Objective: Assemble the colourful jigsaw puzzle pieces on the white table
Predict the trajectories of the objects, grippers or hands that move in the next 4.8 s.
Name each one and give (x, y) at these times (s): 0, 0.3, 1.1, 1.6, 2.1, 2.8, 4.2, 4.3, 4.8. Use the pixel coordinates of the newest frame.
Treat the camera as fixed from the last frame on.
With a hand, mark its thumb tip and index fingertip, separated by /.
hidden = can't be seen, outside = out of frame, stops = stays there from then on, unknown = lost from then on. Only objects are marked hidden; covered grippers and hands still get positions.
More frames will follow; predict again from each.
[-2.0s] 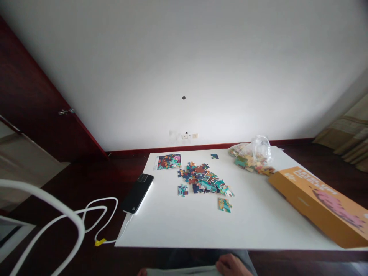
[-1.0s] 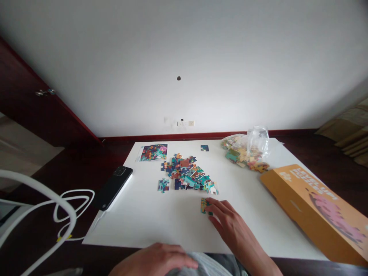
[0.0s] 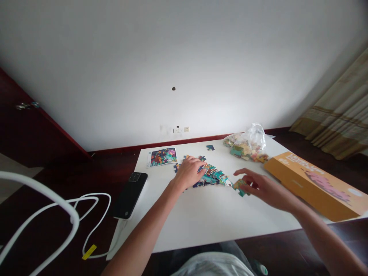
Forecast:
teal and yellow puzzle piece: (241, 187) (232, 164) (227, 167) (228, 164) (228, 164) (225, 161) (233, 169) stops
white and teal puzzle piece: (227, 182) (227, 182) (227, 182) (227, 182) (227, 182) (235, 181) (224, 168) stops
orange and green puzzle piece: hidden hidden hidden (223, 165) (215, 161) (211, 161) stops
left hand: (206, 169)/(207, 165) (217, 173)/(214, 169) (210, 170)/(225, 162) (218, 163)/(221, 160) (214, 166)/(214, 161) (234, 181)/(237, 175) (224, 173)/(222, 166) (225, 173)/(222, 166) (211, 159)/(211, 156)
right hand: (238, 185)/(235, 179) (228, 162)/(226, 159) (225, 163)/(225, 163) (227, 161)/(227, 161) (228, 161)/(227, 161) (227, 160)/(227, 161) (229, 165)/(231, 165) (229, 165)/(231, 165) (228, 164)/(227, 163)

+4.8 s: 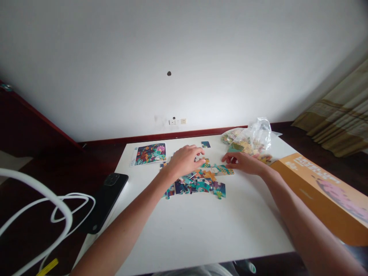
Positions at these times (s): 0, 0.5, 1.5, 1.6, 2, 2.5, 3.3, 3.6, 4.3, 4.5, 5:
turquoise and navy puzzle piece: (201, 186) (201, 186) (201, 189) (205, 194) (218, 216) (204, 209) stops
dark teal patterned puzzle piece: hidden hidden hidden hidden hidden (191, 181) (172, 161) (171, 162) (174, 165) stops
bright teal puzzle piece: hidden hidden hidden hidden hidden hidden hidden hidden (209, 145) (219, 150) (219, 153)
left hand: (205, 160)/(205, 156) (203, 188)/(204, 178) (205, 199)/(206, 184) (208, 204)/(209, 188) (219, 225)/(219, 207) (195, 190)/(194, 176) (172, 163)/(174, 157) (173, 163)/(173, 157) (177, 168)/(178, 160) stops
right hand: (225, 165)/(224, 163) (225, 164)/(224, 161) (215, 177)/(209, 168) (214, 179)/(208, 169) (213, 173)/(208, 168) (212, 162)/(210, 162) (190, 185)/(174, 177) (187, 190)/(175, 184) (207, 153)/(201, 146) (222, 153)/(212, 150) (220, 157)/(215, 154)

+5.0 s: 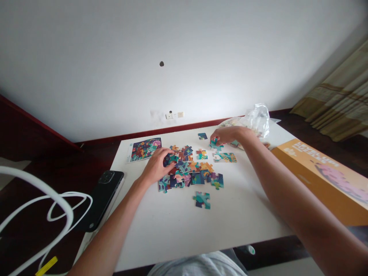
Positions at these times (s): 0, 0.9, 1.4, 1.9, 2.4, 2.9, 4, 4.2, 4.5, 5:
bright teal puzzle piece: (216, 144) (216, 145) (216, 148) (213, 151) stops
left hand: (173, 161)/(175, 154) (173, 162)/(175, 154) (173, 161)/(175, 154) (173, 162)/(175, 154) (173, 162)/(175, 154) (175, 160)/(174, 152) (177, 160)/(174, 151) (177, 160)/(174, 151) (177, 160)/(175, 151) (181, 165)/(182, 157)
right hand: (217, 148)/(212, 145) (219, 149)/(212, 146) (220, 151)/(215, 144) (217, 154)/(209, 149) (215, 156)/(209, 149) (207, 155)/(205, 148) (205, 175)/(199, 162) (204, 178)/(200, 163) (203, 177)/(200, 164) (206, 176)/(203, 168)

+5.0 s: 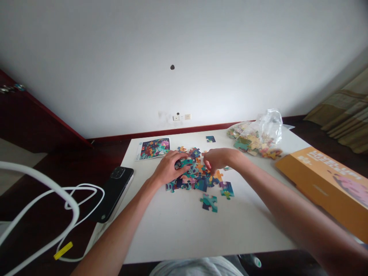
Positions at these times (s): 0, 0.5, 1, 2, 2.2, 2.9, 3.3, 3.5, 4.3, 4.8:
dark teal patterned puzzle piece: (184, 163) (185, 165) (186, 169) (186, 166) (185, 166) (185, 165) (175, 160) (165, 175) (161, 191) (158, 190)
pink puzzle piece: hidden hidden hidden hidden hidden (229, 178) (234, 185) (253, 188) (258, 187) (263, 187)
left hand: (189, 166)/(190, 158) (192, 168)/(192, 160) (195, 170)/(195, 161) (193, 166)/(193, 160) (192, 165)/(193, 159) (192, 165)/(193, 159) (183, 160)/(183, 151) (169, 176)/(170, 165) (169, 199)/(165, 182) (171, 201)/(173, 186)
right hand: (213, 178)/(210, 171) (220, 179)/(208, 168) (219, 183)/(211, 171) (220, 192)/(216, 182) (216, 191)/(211, 180) (247, 182)/(245, 185) (240, 189)/(235, 185) (259, 192)/(256, 189) (209, 168)/(205, 168) (197, 200)/(189, 193)

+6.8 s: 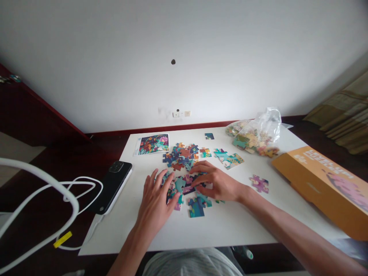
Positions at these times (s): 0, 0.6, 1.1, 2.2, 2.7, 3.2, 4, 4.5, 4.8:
pale turquoise puzzle piece: (180, 184) (185, 176) (205, 154) (215, 154) (211, 158) stops
purple and orange puzzle piece: hidden hidden hidden hidden hidden hidden hidden (196, 163) (183, 177)
left hand: (174, 191)/(175, 176) (182, 173)/(183, 173) (203, 152)/(204, 149) (201, 150)/(203, 146) (213, 162)/(211, 154) (204, 147)/(204, 143) (175, 149)/(177, 141) (177, 150)/(179, 143) (177, 151)/(179, 144)
right hand: (198, 187)/(192, 187) (220, 157)/(212, 153) (224, 148)/(220, 147) (219, 152)/(216, 148) (221, 154)/(218, 150) (222, 152)/(219, 148) (197, 170)/(183, 161) (201, 171)/(198, 169) (186, 183)/(179, 178)

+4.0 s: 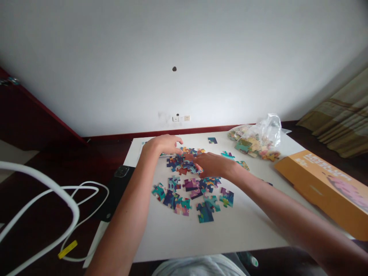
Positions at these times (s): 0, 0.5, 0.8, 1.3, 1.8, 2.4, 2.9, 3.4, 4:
purple and orange puzzle piece: hidden (202, 167) (189, 181) (191, 189) stops
left hand: (182, 153)/(183, 145) (183, 154)/(184, 147) (183, 155)/(184, 148) (184, 156)/(185, 150) (187, 162)/(190, 144) (188, 157)/(191, 151) (178, 150)/(181, 144) (176, 153)/(177, 145) (183, 162)/(184, 150)
right hand: (204, 174)/(189, 165) (207, 175)/(205, 173) (194, 187)/(186, 182) (197, 190)/(182, 180) (211, 161)/(206, 154) (209, 160)/(205, 156) (189, 160)/(182, 147) (194, 163)/(189, 161) (195, 151)/(193, 144)

